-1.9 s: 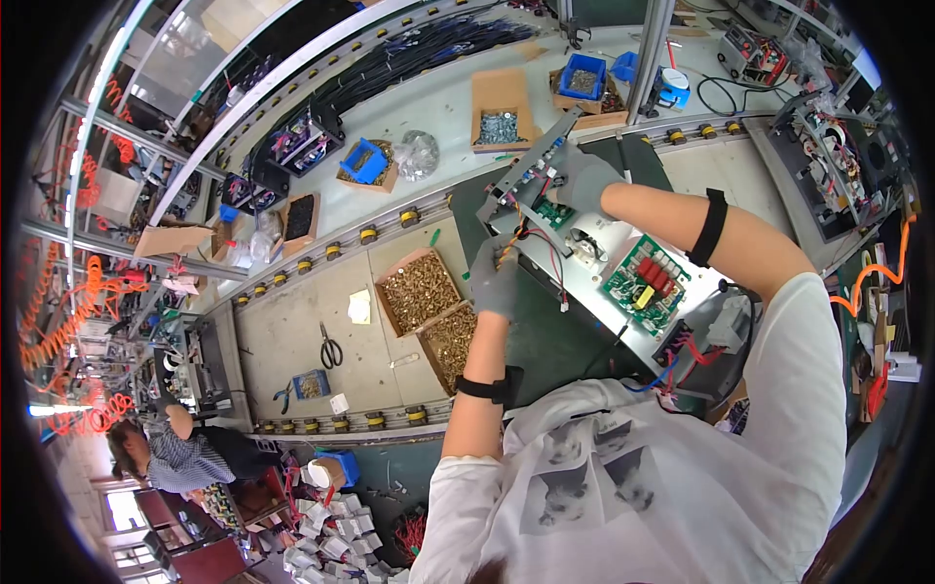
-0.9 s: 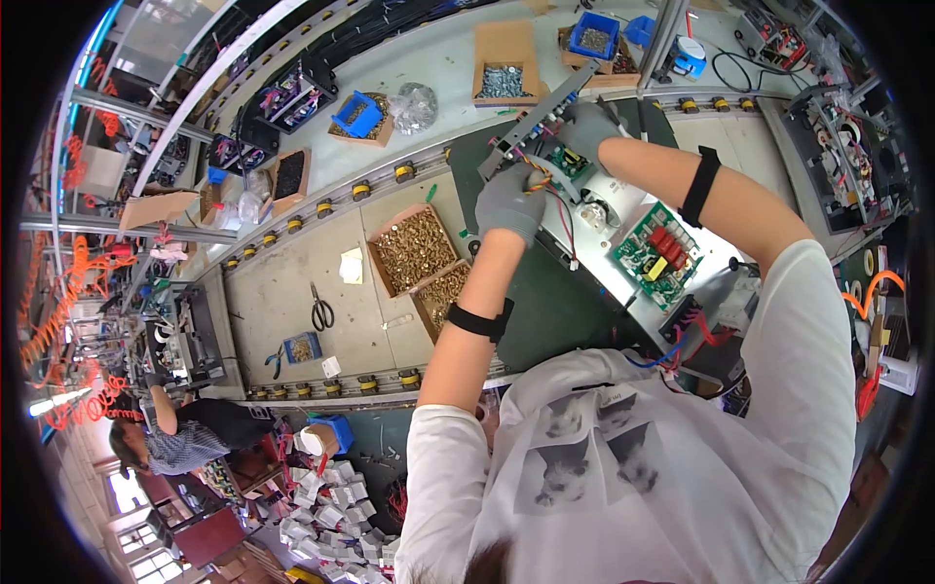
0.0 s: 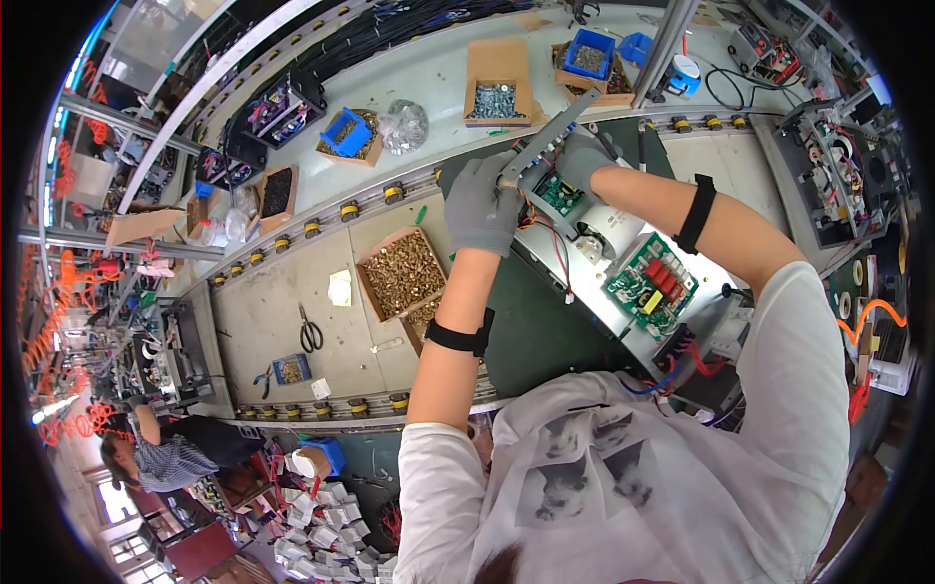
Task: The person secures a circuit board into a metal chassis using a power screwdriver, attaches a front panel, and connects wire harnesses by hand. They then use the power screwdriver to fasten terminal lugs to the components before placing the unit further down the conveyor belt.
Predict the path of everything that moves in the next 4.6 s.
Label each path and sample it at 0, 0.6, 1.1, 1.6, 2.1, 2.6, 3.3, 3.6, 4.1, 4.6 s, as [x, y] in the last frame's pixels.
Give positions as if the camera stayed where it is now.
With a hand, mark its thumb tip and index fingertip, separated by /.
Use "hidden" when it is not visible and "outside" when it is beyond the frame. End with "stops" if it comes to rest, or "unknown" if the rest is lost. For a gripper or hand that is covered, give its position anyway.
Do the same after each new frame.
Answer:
red and black wire harness: [561, 251] [561, 251] [561, 251] [561, 251] [561, 251] [561, 251] [561, 251] [561, 251] [561, 251] [561, 221]
orange twisted wire harness: [526, 222] [526, 222] [526, 222] [526, 222] [526, 222] [526, 222] [526, 222] [531, 220] [515, 238] [524, 241]
grey ribbon cable: hidden hidden hidden hidden hidden hidden hidden hidden [515, 254] [522, 227]
left hand: [510, 179]/[509, 156] [513, 172]/[511, 153] [501, 168]/[499, 155] [499, 171]/[498, 158] [500, 168]/[498, 154] [496, 170]/[500, 151] [516, 175]/[506, 161] [521, 223]/[514, 207] [532, 235]/[524, 227] [524, 222]/[522, 213]
right hand: [561, 154]/[573, 147] [556, 157]/[569, 157] [545, 165]/[568, 160] [550, 163]/[564, 151] [553, 165]/[561, 154] [548, 170]/[563, 163] [541, 170]/[545, 145] [540, 157]/[550, 153] [566, 201]/[556, 188] [566, 221]/[548, 208]

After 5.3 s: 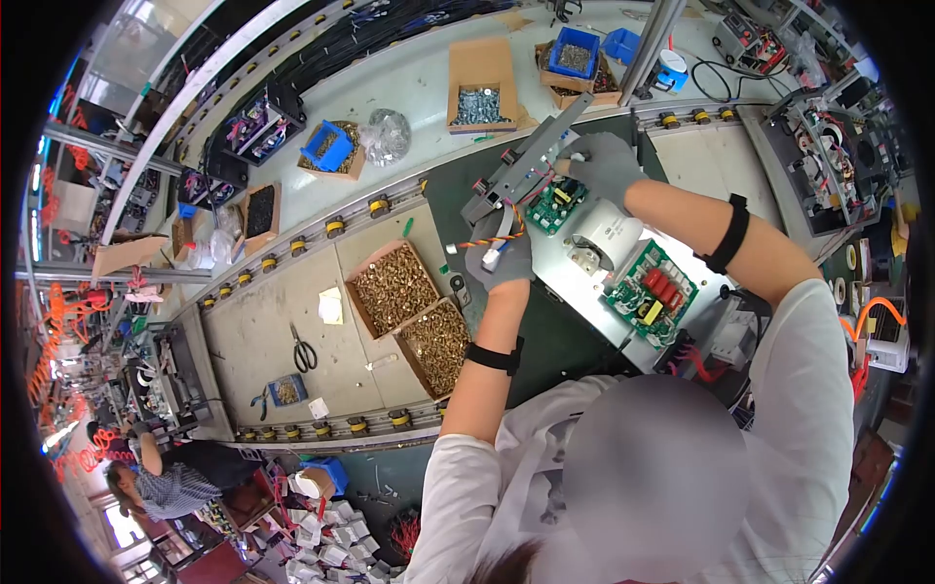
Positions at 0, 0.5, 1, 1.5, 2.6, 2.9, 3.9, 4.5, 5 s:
red and black wire harness: [545, 182] [544, 171] [546, 174] hidden hidden hidden [525, 184] [525, 193] [519, 188]
orange twisted wire harness: [494, 239] [519, 252] [519, 253] [507, 260] [474, 248] [460, 244] [509, 250] [502, 252] [509, 247]
grey ribbon cable: [500, 237] [536, 237] stops
left hand: [513, 215]/[501, 205] [521, 219]/[514, 213] [526, 225]/[517, 208] [518, 223]/[507, 211] [474, 216]/[472, 202] [446, 223]/[450, 209] [518, 223]/[501, 209] [506, 221]/[490, 216] [502, 211]/[493, 211]
right hand: [561, 173]/[565, 161] [551, 145]/[561, 147] [553, 154]/[558, 152] [546, 145]/[558, 136] [568, 118]/[576, 107] [566, 117]/[574, 104] [537, 169]/[550, 154] [538, 169]/[556, 151] [532, 167]/[535, 151]

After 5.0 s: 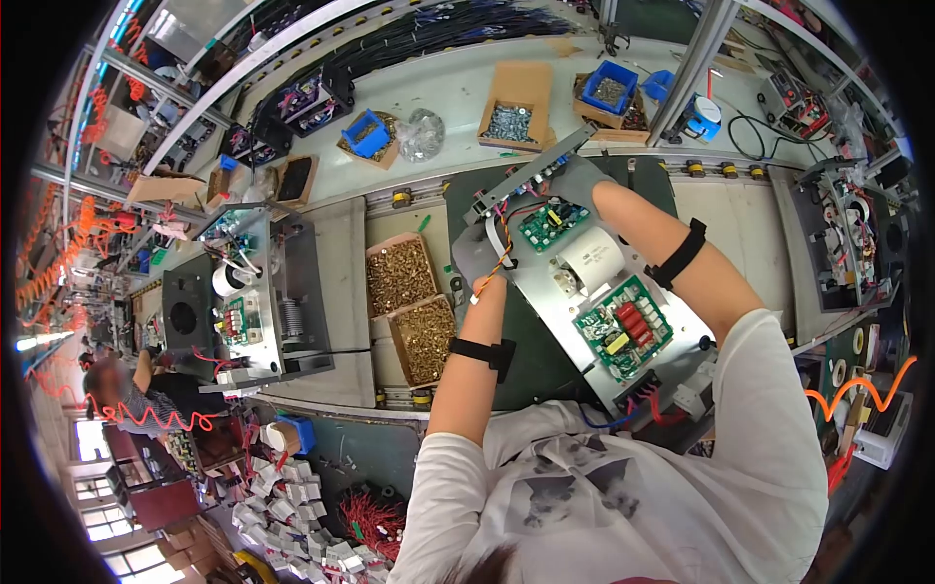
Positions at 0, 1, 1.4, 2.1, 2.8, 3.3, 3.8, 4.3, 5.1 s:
orange twisted wire harness: [501, 257] [500, 257] [503, 258] [514, 261] [513, 267] [518, 267] [513, 260] stops
left hand: [501, 222]/[495, 221] [499, 221]/[496, 224] [499, 228]/[491, 223] [504, 218]/[477, 199] [507, 242]/[487, 227] [512, 235]/[503, 222] [528, 211]/[529, 212] [521, 229]/[510, 222] [507, 233]/[505, 230]
right hand: [540, 188]/[548, 174] [549, 195]/[554, 185] [538, 190]/[550, 183] [537, 183]/[549, 170] [551, 205]/[559, 191] [525, 214]/[524, 204] [547, 212]/[539, 207] [539, 200]/[551, 194] [535, 202]/[556, 191]

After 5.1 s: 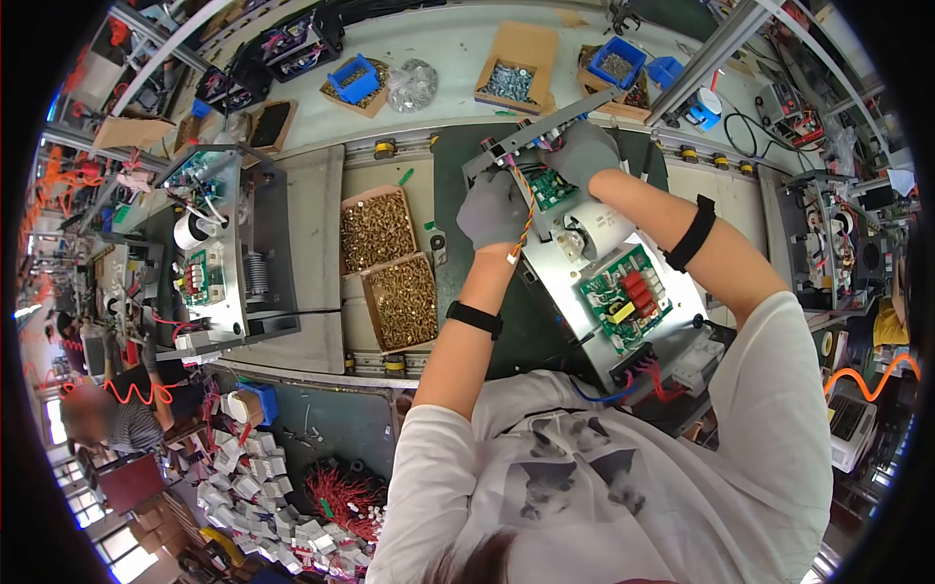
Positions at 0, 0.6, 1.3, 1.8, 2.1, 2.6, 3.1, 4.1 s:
left hand: [511, 187]/[510, 185] [513, 184]/[511, 181] [513, 185]/[513, 182] [513, 183]/[512, 182] [508, 184]/[506, 182] [500, 183]/[488, 145] [501, 193]/[484, 160] [492, 225]/[510, 218]
right hand: [545, 158]/[565, 151] [542, 155]/[565, 149] [543, 162]/[566, 151] [540, 158]/[568, 153] [537, 161]/[567, 154] [537, 154]/[568, 149] [552, 166]/[560, 152] [576, 178]/[572, 167]

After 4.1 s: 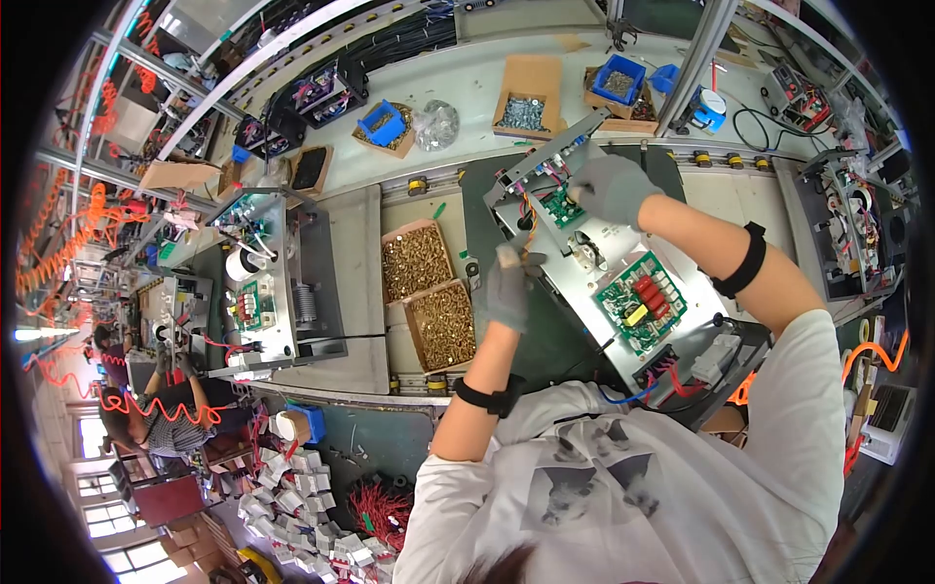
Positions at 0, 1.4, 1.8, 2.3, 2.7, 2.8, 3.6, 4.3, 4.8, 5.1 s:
orange twisted wire harness: [530, 229] [532, 228] [545, 218] [540, 197] [533, 193] [536, 194] hidden hidden hidden hidden
grey ribbon cable: [551, 228] [551, 228] [551, 228] [551, 228] [551, 228] [551, 228] [543, 225] [539, 224] [516, 235] [513, 221]
left hand: [508, 245]/[525, 238] [554, 244]/[543, 225] [543, 235]/[538, 218] [507, 187]/[475, 168] [516, 174]/[508, 160] [517, 174]/[507, 163] [552, 188]/[542, 188] [554, 217]/[546, 212] [572, 242]/[563, 205] [518, 224]/[507, 202]
right hand: [578, 196]/[576, 186] [565, 241]/[554, 239] [558, 232]/[557, 226] [554, 190]/[559, 187] [552, 180]/[569, 174] [550, 181]/[569, 178] [580, 123]/[563, 107] [590, 187]/[590, 180] [603, 195]/[610, 193] [528, 213]/[534, 212]

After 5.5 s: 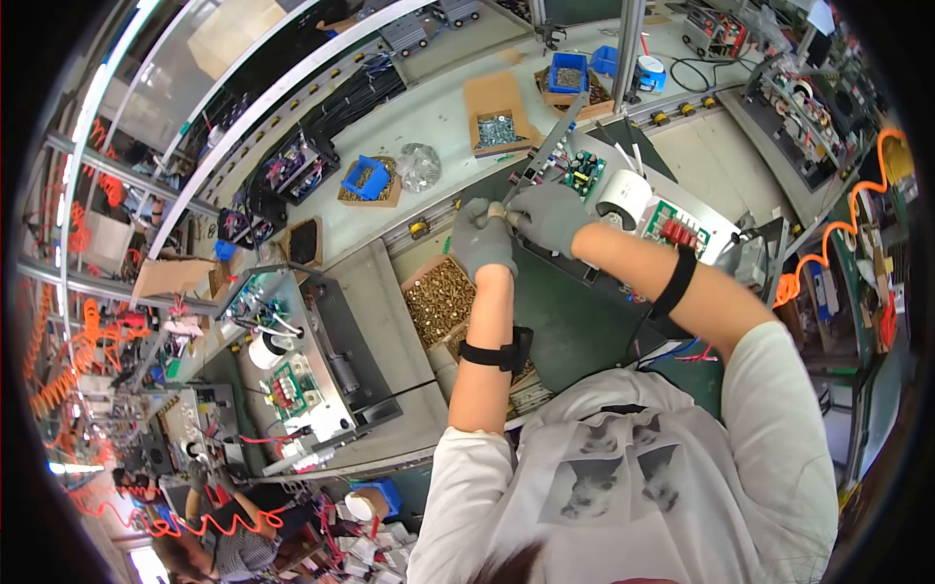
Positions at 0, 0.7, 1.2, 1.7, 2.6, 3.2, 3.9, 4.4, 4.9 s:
left hand: [499, 206]/[485, 207] [528, 187]/[517, 154] [527, 197]/[526, 162] [532, 194]/[530, 159] [526, 195]/[527, 159] [532, 196]/[529, 161] [532, 196]/[529, 159] [535, 196]/[525, 162] [546, 212]/[504, 183]
right hand: [516, 221]/[517, 216] [560, 177]/[561, 174] [557, 178]/[560, 174] [558, 179]/[561, 175] [558, 177]/[554, 171] [555, 173]/[558, 171] [557, 175]/[566, 176] [555, 179]/[556, 172] [560, 197]/[564, 173]

